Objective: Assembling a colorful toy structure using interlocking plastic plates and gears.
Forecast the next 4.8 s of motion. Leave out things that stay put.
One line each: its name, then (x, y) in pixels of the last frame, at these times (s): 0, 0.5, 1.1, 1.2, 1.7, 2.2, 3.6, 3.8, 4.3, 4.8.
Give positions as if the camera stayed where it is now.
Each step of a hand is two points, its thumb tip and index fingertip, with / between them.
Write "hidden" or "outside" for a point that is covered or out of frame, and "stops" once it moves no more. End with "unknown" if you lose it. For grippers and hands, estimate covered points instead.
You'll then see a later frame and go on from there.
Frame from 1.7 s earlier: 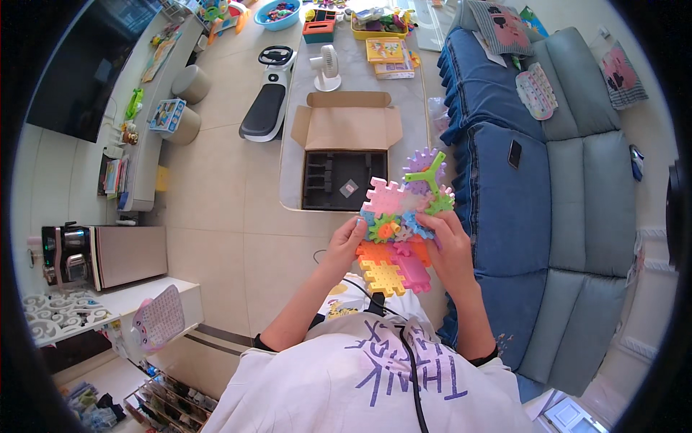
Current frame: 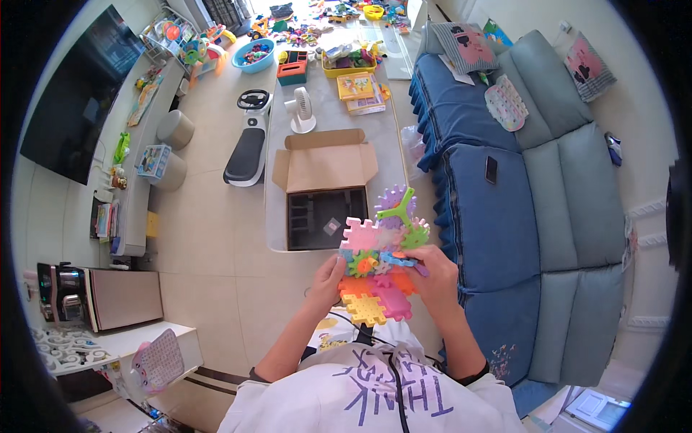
colorful interlocking plate and gear structure: (382, 259) (384, 260) (394, 264) (395, 263) (370, 251) (304, 241) (343, 207) (342, 207) (303, 206) (200, 213)
blue gear with orange peg: (398, 260) (404, 260) (408, 266) (409, 267) (454, 386) (218, 324) (364, 217) (359, 213) (331, 209) (216, 210)
left hand: (341, 259)/(353, 256) (344, 258)/(356, 256) (354, 259)/(366, 259) (354, 258)/(365, 257) (328, 245)/(342, 247) (263, 244)/(278, 244) (299, 202)/(313, 208) (299, 201)/(312, 207) (261, 210)/(278, 206) (172, 227)/(189, 222)
right hand: (406, 268)/(409, 254) (418, 269)/(415, 259) (419, 275)/(422, 262) (420, 276)/(424, 264) (436, 424)/(486, 399) (192, 411)/(198, 399) (382, 225)/(381, 210) (378, 219)/(375, 206) (338, 204)/(352, 168) (222, 204)/(228, 172)

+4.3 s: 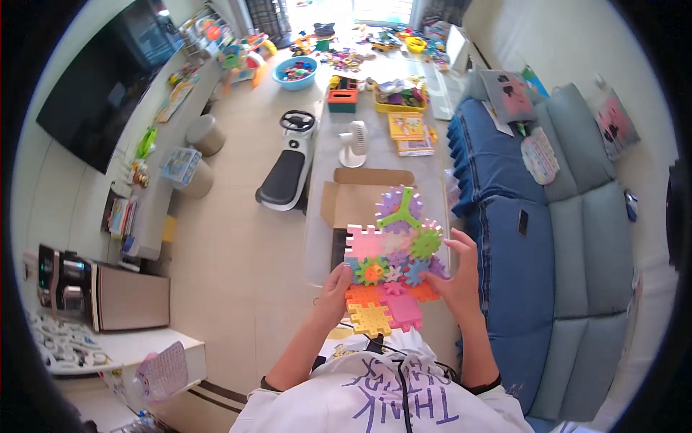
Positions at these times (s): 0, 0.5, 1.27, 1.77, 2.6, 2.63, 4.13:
colorful interlocking plate and gear structure: (390, 265) (263, 251) (251, 240) (254, 251) (262, 256) (262, 257) (203, 216)
blue gear with orange peg: (417, 272) (284, 252) (270, 251) (270, 264) (281, 271) (280, 271) (214, 225)
left hand: (348, 265)/(361, 260) (227, 261)/(245, 256) (216, 237)/(232, 239) (221, 244)/(239, 246) (232, 245)/(247, 248) (232, 246)/(248, 247) (183, 211)/(196, 213)
right hand: (429, 270)/(450, 242) (305, 254)/(316, 223) (270, 254)/(285, 226) (270, 269)/(302, 225) (281, 280)/(314, 232) (279, 280)/(314, 234) (221, 214)/(241, 195)

